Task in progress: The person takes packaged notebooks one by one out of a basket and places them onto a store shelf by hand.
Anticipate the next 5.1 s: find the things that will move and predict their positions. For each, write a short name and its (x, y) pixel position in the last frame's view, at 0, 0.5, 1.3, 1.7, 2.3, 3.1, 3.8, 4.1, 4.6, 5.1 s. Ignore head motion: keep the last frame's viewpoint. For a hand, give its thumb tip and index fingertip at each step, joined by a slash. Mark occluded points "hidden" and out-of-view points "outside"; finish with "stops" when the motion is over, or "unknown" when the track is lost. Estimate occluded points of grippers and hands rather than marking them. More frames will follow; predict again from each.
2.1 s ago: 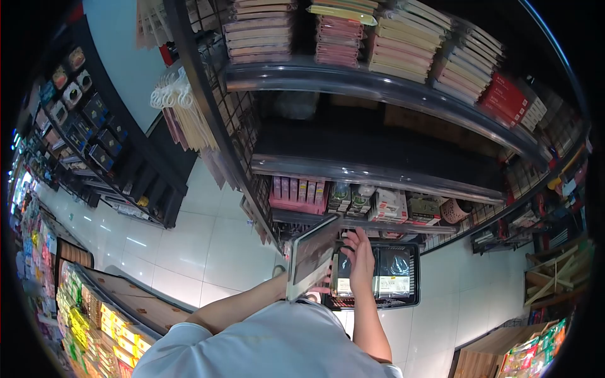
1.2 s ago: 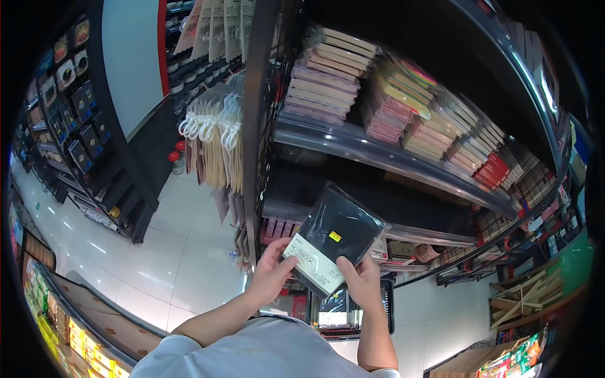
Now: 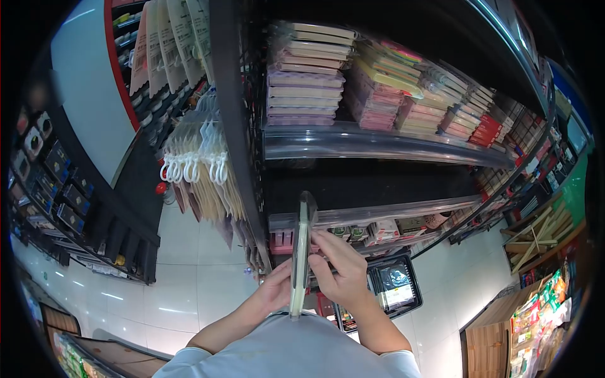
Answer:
black wrapped notebook with white label band: (302, 255) (301, 268) (310, 290) (308, 291) (303, 288) (305, 284) (302, 284) (301, 282) (301, 283) (299, 286)
left hand: (292, 264)/(307, 258) (298, 278)/(319, 277) (279, 276)/(299, 269) (290, 276)/(297, 266) (286, 270)/(292, 263) (293, 265)/(297, 262) (288, 264)/(295, 263) (292, 269)/(296, 263) (286, 270)/(291, 264) (275, 265)/(288, 270)
right hand: (314, 254)/(317, 235) (344, 233)/(352, 206) (332, 269)/(347, 240) (332, 265)/(328, 256) (326, 270)/(326, 257) (330, 269)/(327, 261) (322, 270)/(322, 261) (321, 269)/(323, 259) (315, 269)/(317, 258) (328, 272)/(321, 265)

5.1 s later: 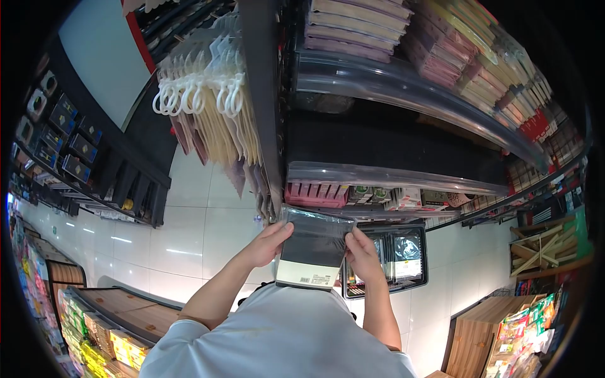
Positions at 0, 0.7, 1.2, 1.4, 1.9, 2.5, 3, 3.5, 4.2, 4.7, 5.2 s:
black wrapped notebook with white label band: (313, 248) (315, 247) (319, 246) (322, 245) (322, 241) (357, 211) (373, 146) (339, 111) (324, 102) (319, 96) (319, 96)
left hand: (289, 221)/(303, 228) (289, 218)/(307, 220) (294, 217)/(312, 219) (295, 214)/(317, 219) (328, 241)/(346, 251) (330, 217)/(325, 201) (315, 229)/(307, 204) (305, 249)/(303, 233) (307, 262)/(308, 250) (316, 268)/(317, 259) (332, 284)/(331, 275)
right hand: (347, 236)/(339, 226) (352, 233)/(340, 223) (357, 230)/(340, 223) (361, 230)/(345, 221) (363, 217)/(350, 203) (354, 249)/(367, 230) (400, 144)/(399, 132) (364, 95)/(363, 86) (353, 87)/(368, 74) (397, 227)/(389, 231) (371, 270)/(377, 279)

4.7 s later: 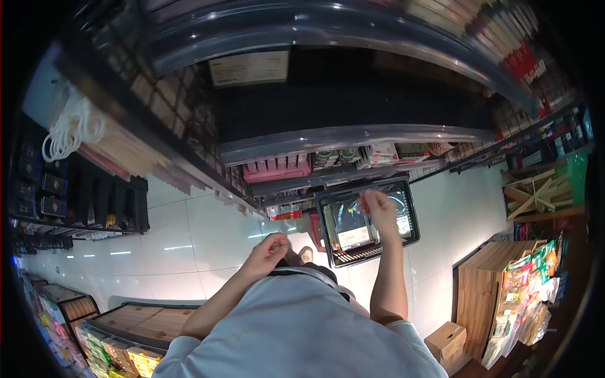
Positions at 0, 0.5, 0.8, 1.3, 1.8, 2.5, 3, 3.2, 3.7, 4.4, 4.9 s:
black wrapped notebook with white label band: (349, 224) (349, 224) (351, 221) (364, 231) (335, 248) (324, 227) (326, 135) (306, 101) (266, 71) (250, 75) (252, 71)
left hand: (286, 249)/(286, 239) (307, 263)/(306, 252) (311, 268)/(309, 258) (320, 238)/(328, 244) (341, 225)/(355, 217) (296, 204)/(309, 193) (279, 168)/(245, 130) (284, 180)/(253, 140) (272, 135)/(259, 103) (272, 122)/(262, 95) (279, 121)/(268, 96)
right hand: (368, 191)/(360, 196) (356, 235)/(365, 242) (354, 237)/(355, 241) (369, 254)/(372, 250) (354, 279)/(362, 267) (342, 277)/(353, 228) (348, 143)/(342, 111) (334, 87)/(329, 62) (293, 39)/(287, 37) (278, 51)/(288, 33) (355, 94)/(348, 98)

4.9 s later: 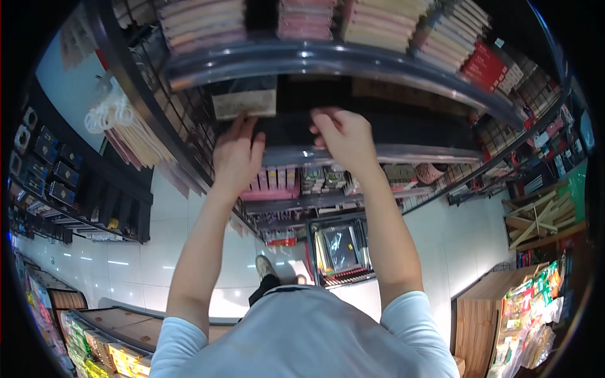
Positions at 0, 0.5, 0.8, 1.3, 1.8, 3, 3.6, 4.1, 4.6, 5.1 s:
black wrapped notebook with white label band: (378, 241) (378, 241) (379, 240) (374, 241) (369, 244) (342, 102) hidden hidden hidden hidden
left hand: (260, 136)/(253, 117) (280, 198)/(283, 186) (288, 259)/(290, 250) (291, 273)/(291, 264) (302, 274)/(303, 264) (294, 172)/(291, 139) (291, 176)/(295, 153) (291, 176)/(295, 154) (293, 178)/(297, 153) (295, 180)/(299, 155)
right hand: (316, 113)/(314, 118) (357, 257)/(355, 258) (383, 250)/(396, 248) (377, 254)/(395, 253) (378, 253)/(376, 254) (368, 85)/(370, 79) (329, 58)/(331, 52) (304, 72)/(309, 61) (302, 68)/(308, 59) (346, 134)/(339, 126)

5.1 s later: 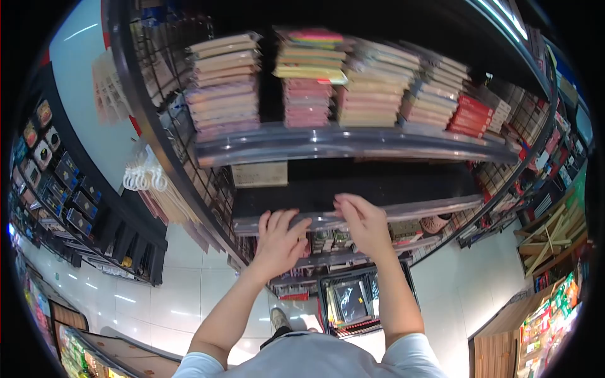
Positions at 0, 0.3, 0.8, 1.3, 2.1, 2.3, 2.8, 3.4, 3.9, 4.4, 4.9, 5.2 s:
black wrapped notebook with white label band: (375, 293) (375, 293) (387, 291) (377, 297) (375, 294) (375, 273) (353, 194) hidden hidden hidden hidden (315, 147)
left hand: (304, 244)/(307, 222) (307, 248)/(310, 235) (313, 323)/(315, 316) (315, 327)/(316, 319) (347, 319)/(346, 298) (347, 304)/(346, 281) (319, 241)/(308, 206) (299, 246)/(296, 224) (296, 245)/(295, 226) (299, 246)/(299, 230) (297, 253)/(302, 241) (307, 300)/(310, 293)
right hand: (346, 205)/(340, 197) (384, 285)/(385, 282) (381, 306)/(403, 296) (378, 310)/(392, 308) (392, 312)/(389, 300) (393, 290)/(392, 275) (376, 179)/(372, 174) (338, 135)/(341, 126) (319, 145)/(321, 132) (313, 137)/(316, 128) (366, 227)/(359, 222) (388, 295)/(394, 291)

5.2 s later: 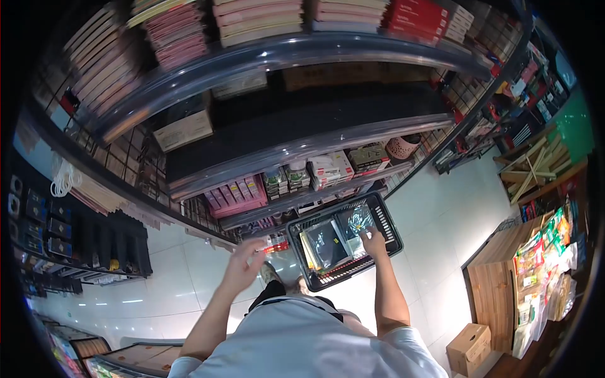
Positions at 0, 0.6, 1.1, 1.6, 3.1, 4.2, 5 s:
black wrapped notebook with white label band: (359, 228) (352, 231) (344, 233) (343, 235) (278, 116) hidden hidden
left hand: (263, 255)/(264, 246) (279, 279)/(279, 272) (290, 277)/(290, 271) (283, 280)/(284, 275) (257, 246)/(255, 220) (261, 270)/(264, 257) (275, 283)/(277, 273)
right hand: (362, 232)/(369, 227) (352, 249)/(369, 246) (348, 250)/(359, 252) (346, 251)/(352, 251) (297, 82)/(300, 74) (244, 69)/(246, 57) (311, 165)/(304, 163)

